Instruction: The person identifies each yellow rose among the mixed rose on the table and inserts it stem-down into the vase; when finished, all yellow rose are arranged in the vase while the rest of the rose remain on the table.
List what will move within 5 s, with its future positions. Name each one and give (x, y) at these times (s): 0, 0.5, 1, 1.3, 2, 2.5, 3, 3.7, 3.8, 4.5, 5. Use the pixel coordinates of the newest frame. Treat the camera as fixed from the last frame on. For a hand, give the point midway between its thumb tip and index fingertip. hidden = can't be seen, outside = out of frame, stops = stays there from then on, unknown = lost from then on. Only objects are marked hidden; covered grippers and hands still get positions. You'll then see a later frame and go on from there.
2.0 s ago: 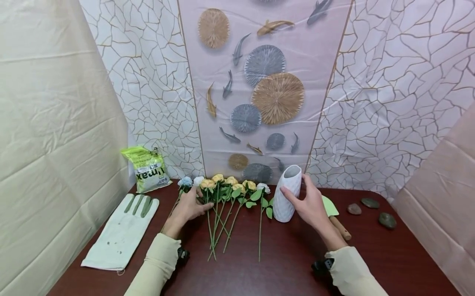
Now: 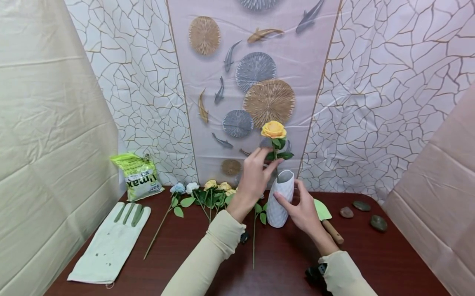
yellow rose: (274, 131) (294, 153) (296, 157) stops
yellow rose: (211, 185) (211, 185) (211, 185) (211, 185) (211, 185) (211, 185) (211, 183) (227, 158) (229, 154) (224, 120) (221, 113)
left hand: (283, 155) (290, 167) (292, 174) (290, 175) (229, 190) (217, 205) (216, 202) (227, 191) (231, 189) (255, 154) (256, 145)

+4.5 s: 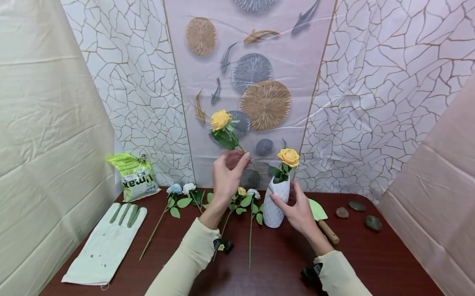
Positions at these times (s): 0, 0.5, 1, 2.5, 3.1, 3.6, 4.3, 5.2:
yellow rose: (220, 121) (218, 114) (246, 126) (281, 151) (276, 155) stops
yellow rose: (221, 187) (221, 187) (221, 187) (221, 187) (221, 187) (221, 187) (219, 186) (230, 156)
left hand: (252, 155) (252, 145) (268, 160) (280, 177) (255, 187) (221, 206) (219, 207) (230, 188)

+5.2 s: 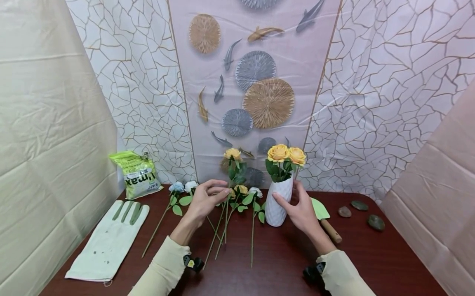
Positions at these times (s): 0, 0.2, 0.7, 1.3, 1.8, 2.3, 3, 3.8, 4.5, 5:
yellow rose: (233, 155) (228, 145) (210, 125) (219, 125) (236, 134) (264, 140) (269, 144) (271, 148) stops
left hand: (233, 187) (237, 179) (245, 151) (251, 149) (264, 160) (278, 168) (278, 165) (275, 173) (241, 194) (239, 205)

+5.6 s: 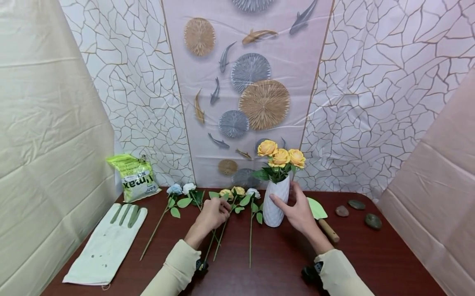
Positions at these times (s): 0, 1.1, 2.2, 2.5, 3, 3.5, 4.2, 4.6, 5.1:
yellow rose: (238, 191) (238, 189) (209, 135) (204, 122) (206, 120) (209, 122) (212, 120) (230, 130) (243, 139)
left hand: (233, 211) (240, 211) (231, 170) (234, 158) (244, 150) (245, 149) (249, 149) (261, 160) (269, 164)

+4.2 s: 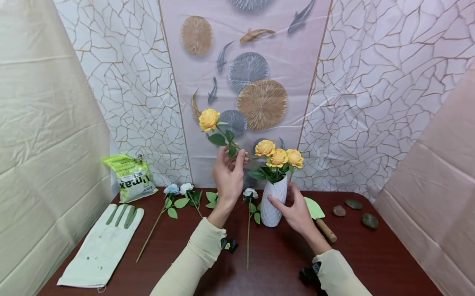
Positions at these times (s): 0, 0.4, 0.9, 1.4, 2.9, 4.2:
yellow rose: (209, 120) (228, 130) (241, 139) (258, 146) (262, 146) (262, 146)
left hand: (247, 149) (259, 161) (267, 165) (270, 165) (232, 185) (226, 211)

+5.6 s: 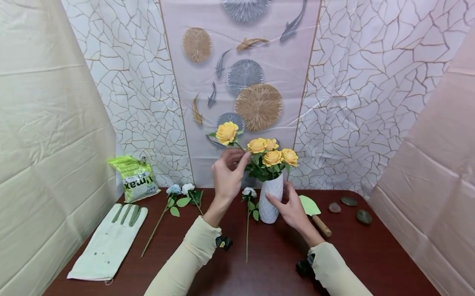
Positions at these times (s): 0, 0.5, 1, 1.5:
yellow rose: (227, 133) (253, 149) (261, 151) (260, 157)
left hand: (252, 154) (270, 168) (274, 171) (273, 172)

